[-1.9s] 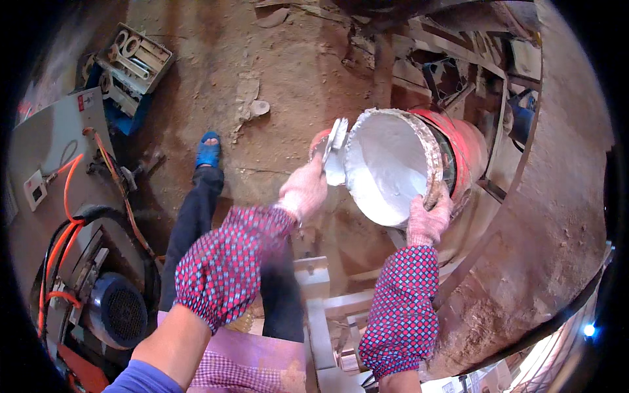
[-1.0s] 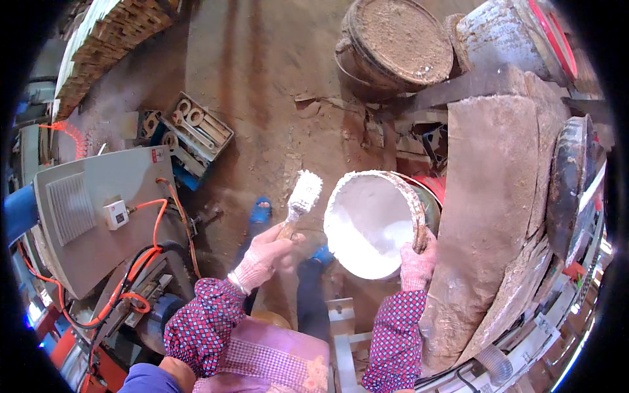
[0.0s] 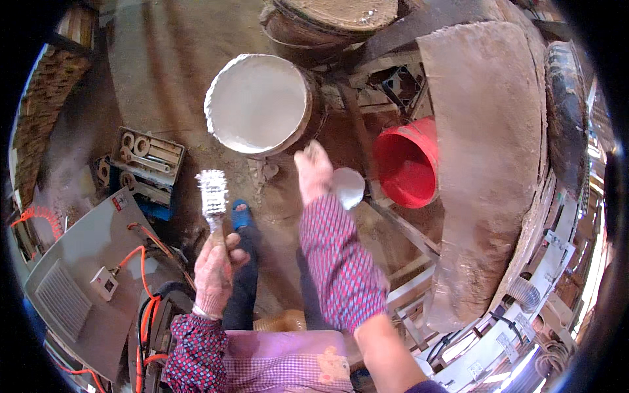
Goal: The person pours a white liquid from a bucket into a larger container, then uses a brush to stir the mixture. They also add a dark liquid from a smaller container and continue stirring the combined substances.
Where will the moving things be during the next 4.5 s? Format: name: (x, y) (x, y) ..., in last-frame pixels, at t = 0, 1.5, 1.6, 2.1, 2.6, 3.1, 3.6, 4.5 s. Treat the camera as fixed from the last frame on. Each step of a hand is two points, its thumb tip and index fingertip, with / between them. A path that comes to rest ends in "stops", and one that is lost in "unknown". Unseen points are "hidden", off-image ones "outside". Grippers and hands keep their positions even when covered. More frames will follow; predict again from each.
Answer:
glue-covered brush with wooden handle: (213, 204) (354, 223) (360, 226) (353, 277) (382, 322) (401, 352) (524, 317) (540, 172)
red plastic scoop with handle: (346, 187) (330, 191) (337, 197) (328, 238) (345, 272) (356, 296) (276, 358) outside
left hand: (219, 242)/(222, 229) (332, 228)/(329, 229) (336, 233)/(333, 233) (330, 297)/(321, 295) (340, 342)/(333, 336) (336, 363)/(323, 365) outside outside
right hand: (297, 151)/(310, 141) (355, 245)/(360, 234) (362, 251)/(369, 236) (354, 309)/(360, 288) (385, 353)/(393, 335) (402, 380)/(412, 361) (489, 358)/(498, 336) (503, 223)/(526, 204)

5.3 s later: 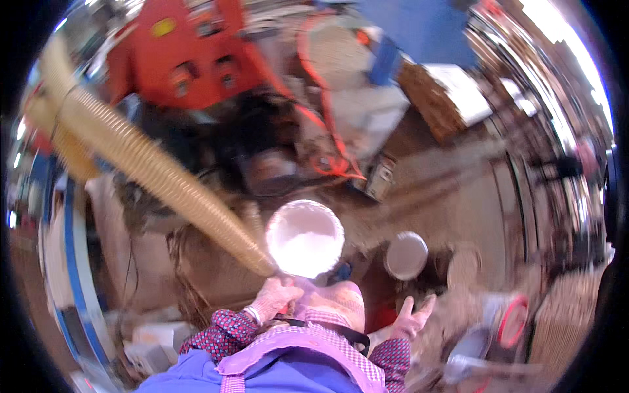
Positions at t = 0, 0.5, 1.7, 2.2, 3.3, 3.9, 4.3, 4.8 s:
red plastic scoop with handle: (305, 239) (224, 261) (109, 258) (79, 216) (67, 155) (77, 140) stops
left hand: (301, 292)/(297, 296) (282, 297)/(282, 301) (156, 265)/(164, 266) (112, 223)/(115, 225) (80, 174)/(85, 178) (88, 155)/(91, 161) (92, 151)/(92, 156) (96, 154)/(92, 157)
right hand: (412, 300)/(434, 296) (341, 254)/(341, 239) (186, 244)/(188, 241) (142, 222)/(144, 223) (83, 174)/(82, 180) (88, 164)/(90, 164) (100, 168)/(102, 169) (106, 191)/(109, 192)

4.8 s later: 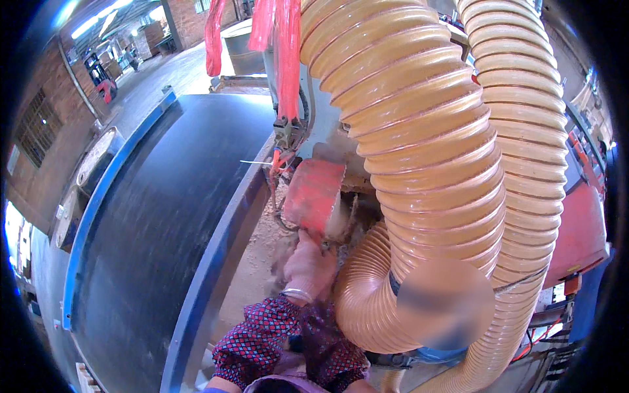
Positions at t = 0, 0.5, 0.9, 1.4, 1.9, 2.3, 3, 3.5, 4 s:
red plastic scoop with handle: (314, 196) (319, 199) (322, 200) (324, 206) (319, 209) stops
left hand: (327, 251)/(301, 234) (328, 253)/(303, 228) (334, 254)/(306, 231) (346, 257)/(318, 237) (295, 325)/(286, 308) (266, 340)/(263, 338) (271, 345)/(268, 347) (278, 345)/(276, 346) (277, 345)/(273, 346)
right hand: (297, 299)/(296, 297) (297, 322)/(296, 319) (300, 324)/(298, 321) (298, 319)/(297, 316) (293, 317)/(293, 312) (291, 318)/(291, 314) (287, 326)/(286, 321) (299, 328)/(297, 322) (311, 334)/(310, 328)

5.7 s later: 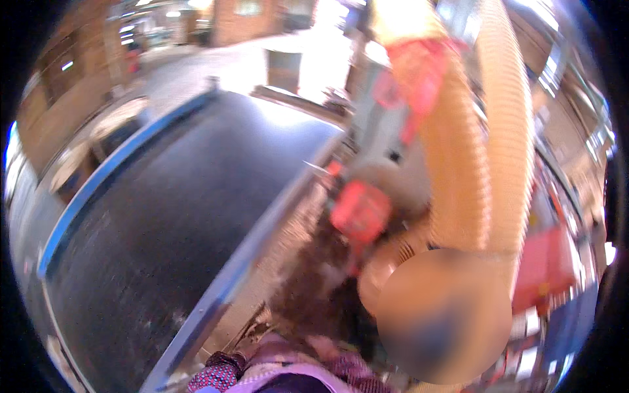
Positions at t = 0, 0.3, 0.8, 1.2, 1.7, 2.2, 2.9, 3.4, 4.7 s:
left hand: (258, 344)/(259, 346) (239, 354)/(237, 353) (257, 338)/(252, 334) (295, 360)/(293, 350) outside/(376, 390) outside/(397, 390) (387, 383)/(388, 369) (397, 390)/(393, 382) outside
right hand: (307, 345)/(305, 340) (298, 357)/(294, 356) (302, 378)/(305, 370) (344, 382)/(337, 377) outside/(366, 388) outside outside outside outside

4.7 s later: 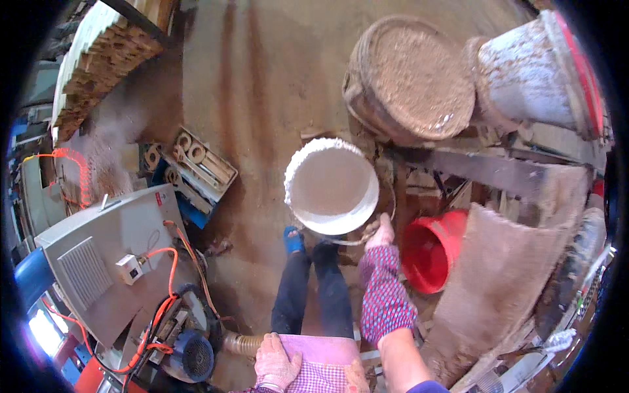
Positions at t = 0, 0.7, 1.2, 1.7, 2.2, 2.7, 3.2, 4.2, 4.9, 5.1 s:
green bucket coated with white glue: (332, 187) (267, 165) (138, 46) (138, 15) outside hidden hidden hidden hidden hidden
left hand: (298, 354)/(272, 335) (236, 229)/(244, 192) (107, 89)/(133, 82) unknown
right hand: (384, 213)/(377, 217) (250, 167)/(242, 171) (140, 76)/(138, 79) (318, 13)/(292, 32) outside outside outside unknown

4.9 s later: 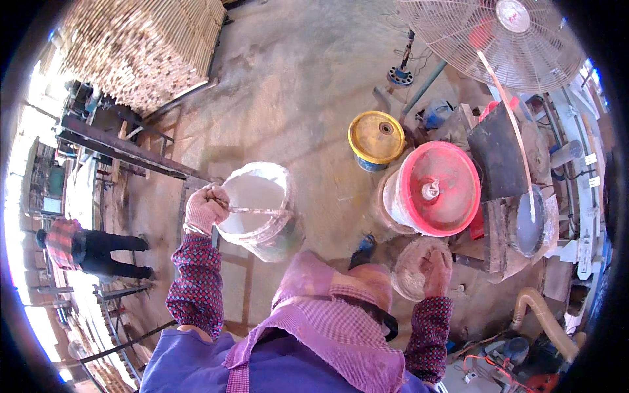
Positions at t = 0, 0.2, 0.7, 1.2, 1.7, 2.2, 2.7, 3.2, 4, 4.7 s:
green bucket coated with white glue: (259, 210) (261, 205) (265, 208) (288, 240) (294, 243) (295, 229) (316, 219) (300, 192) (272, 201) (326, 193)
red bucket lid with spout: (439, 189) (439, 189) (439, 189) (436, 191) (452, 173) (458, 272) (416, 295) (362, 246) (381, 136) (381, 136)
left hand: (211, 187)/(207, 192) (204, 192)/(199, 194) (223, 203)/(217, 205) (248, 214)/(248, 226) (258, 228)/(256, 229) (262, 215)/(262, 224) (280, 195)/(282, 201) (271, 183)/(270, 188) (255, 202)/(250, 204) (298, 187)/(298, 193)
right hand: (437, 251)/(433, 247) (431, 250)/(427, 248) (436, 232)/(436, 228) (414, 194)/(421, 190) (457, 168)/(456, 171) (463, 280)/(463, 273) (415, 295)/(421, 294) (362, 241)/(358, 245) (341, 152)/(350, 149) (483, 198)/(477, 209)

